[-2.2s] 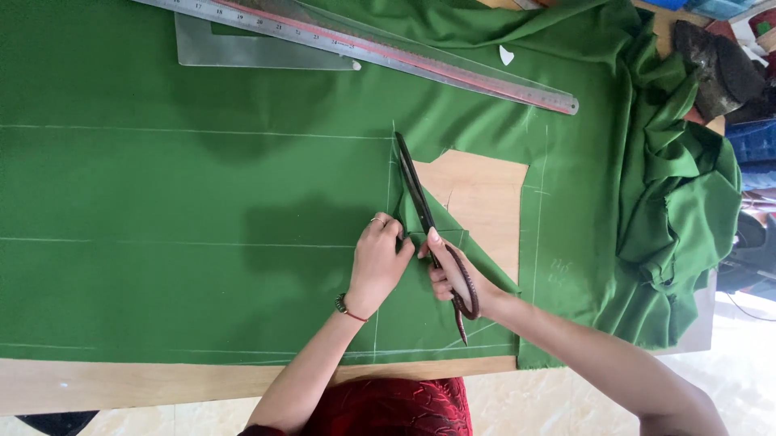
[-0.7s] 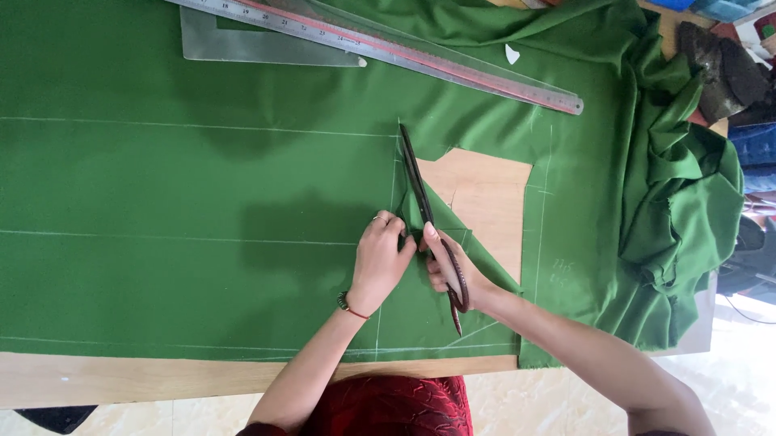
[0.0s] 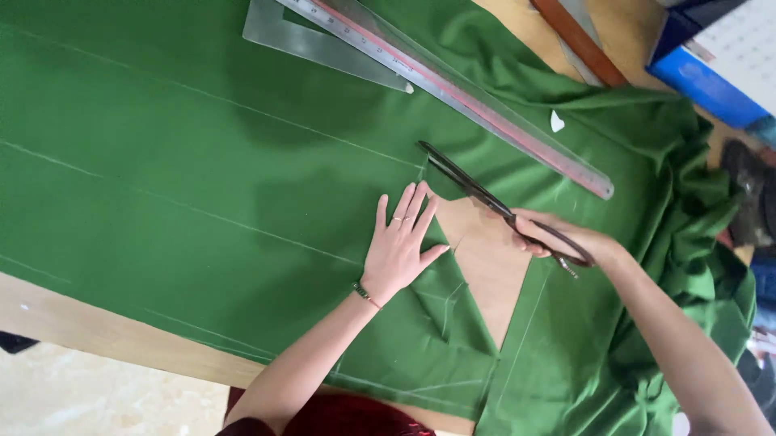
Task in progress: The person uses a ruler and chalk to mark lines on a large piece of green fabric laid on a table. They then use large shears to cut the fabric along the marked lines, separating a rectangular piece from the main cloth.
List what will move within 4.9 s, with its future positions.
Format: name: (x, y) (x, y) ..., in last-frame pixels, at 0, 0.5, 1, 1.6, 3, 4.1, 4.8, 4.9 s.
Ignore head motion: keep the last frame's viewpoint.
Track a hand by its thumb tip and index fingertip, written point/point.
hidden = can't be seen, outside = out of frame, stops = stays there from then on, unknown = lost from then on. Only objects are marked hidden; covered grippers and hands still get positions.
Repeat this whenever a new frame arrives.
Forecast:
large tailor's shears: (500, 210) (490, 172) (484, 175) (457, 160) (374, 128) (311, 109) (289, 97) (281, 94)
left hand: (447, 247)/(436, 198) (449, 247)/(441, 195) (447, 245)/(440, 193) (446, 244)/(437, 193) (442, 246)/(434, 196) (443, 249)/(433, 198) (309, 198)/(291, 140) (305, 199)/(291, 141)
right hand: (511, 217)/(500, 236) (500, 182)/(484, 183) (487, 185)/(483, 177) (457, 165)/(466, 177) (371, 138)/(398, 150) (307, 115)/(335, 131) (280, 101)/(319, 119) (275, 98)/(310, 119)

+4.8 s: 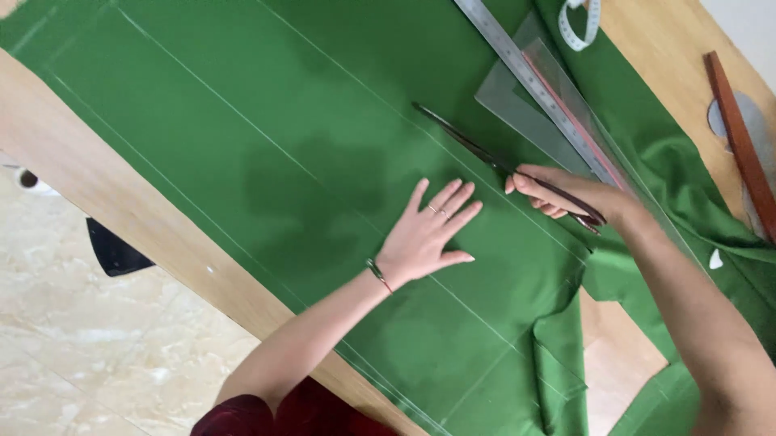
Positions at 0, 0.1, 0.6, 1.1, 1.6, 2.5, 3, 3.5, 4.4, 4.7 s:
large tailor's shears: (508, 171) (500, 164) (485, 156) (467, 142) (442, 123) (362, 54) (328, 27) (297, 5) outside outside
right hand: (507, 176)/(520, 195) (503, 171)/(509, 191) (482, 163)/(488, 181) (467, 147)/(469, 160) (443, 127)/(452, 150) (357, 60)/(384, 93) (319, 27)/(351, 75) (284, 3)/(325, 52) outside/(275, 14) outside/(251, 12)

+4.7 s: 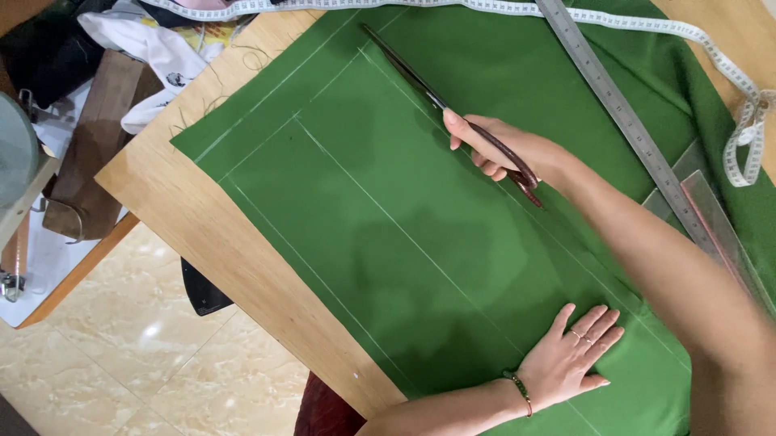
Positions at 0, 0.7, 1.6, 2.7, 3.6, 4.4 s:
large tailor's shears: (445, 109) (424, 99) (427, 93) outside outside (115, 300)
left hand: (607, 383)/(621, 328) (604, 380)/(619, 326) (332, 15)/outside (359, 420)/(367, 405) (209, 147)/(195, 120) (241, 135)/(241, 120)
right hand: (442, 114)/(456, 152) (418, 101)/(442, 141) (420, 96)/(437, 133) outside/(423, 428) outside (107, 314)/(124, 282)

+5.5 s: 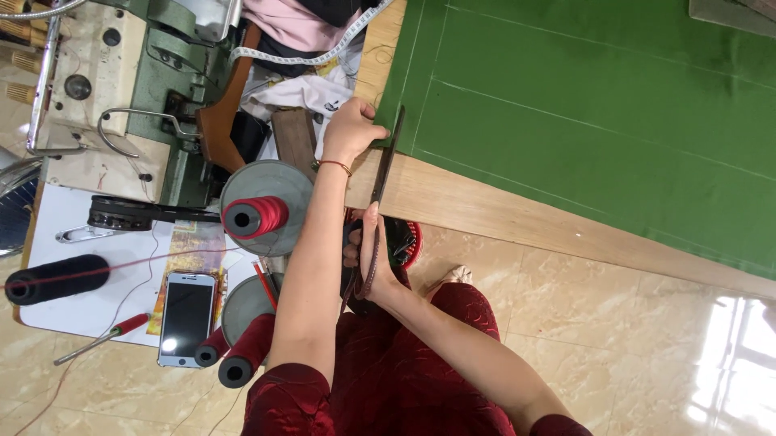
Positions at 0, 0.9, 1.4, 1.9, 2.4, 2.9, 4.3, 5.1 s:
large tailor's shears: (376, 202) (384, 179) (386, 175) (388, 158) (389, 156) (392, 152) (401, 124) (407, 107)
narrow green fabric strip: (399, 70) (402, 60) (405, 54) (405, 51) (404, 52) (403, 51) (406, 49) (403, 55)
right hand: (376, 205)/(352, 217) (385, 177)/(362, 201) (388, 171)/(363, 196) (390, 154)/(365, 179) (391, 151)/(365, 177) (395, 141)/(369, 169) (406, 106)/(384, 143) (408, 91)/(386, 128)

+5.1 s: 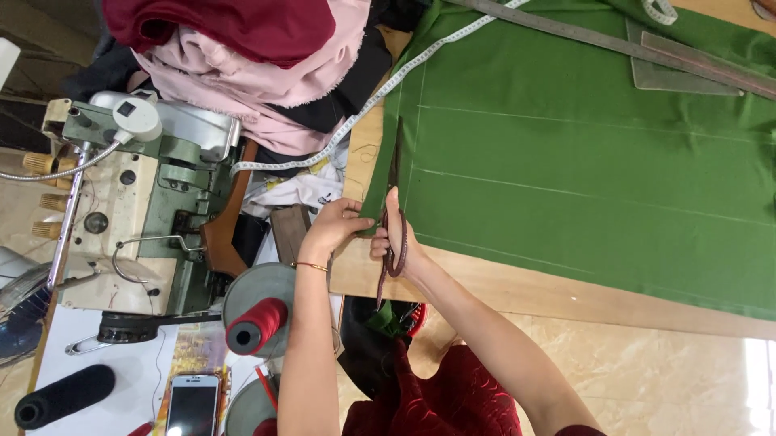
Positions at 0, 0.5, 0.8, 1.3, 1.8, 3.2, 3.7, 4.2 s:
large tailor's shears: (393, 200) (391, 193) (391, 191) (392, 180) (391, 176) (395, 171) (467, 271) (593, 371)
narrow green fabric strip: (386, 151) (384, 155) (385, 154) (385, 154) (382, 157) (380, 161) (384, 182) (384, 351)
left hand: (371, 220)/(362, 208) (369, 224)/(360, 211) (369, 225)/(360, 212) (370, 227)/(362, 215) (370, 229)/(361, 217) (374, 228)/(365, 216) (398, 250)/(390, 242) (387, 356)/(375, 358)
right hand: (391, 188)/(376, 219) (392, 184)/(368, 213) (389, 181)/(379, 212) (390, 169)/(381, 201) (392, 163)/(379, 193) (394, 158)/(384, 188) (476, 281)/(455, 294) (605, 391)/(569, 388)

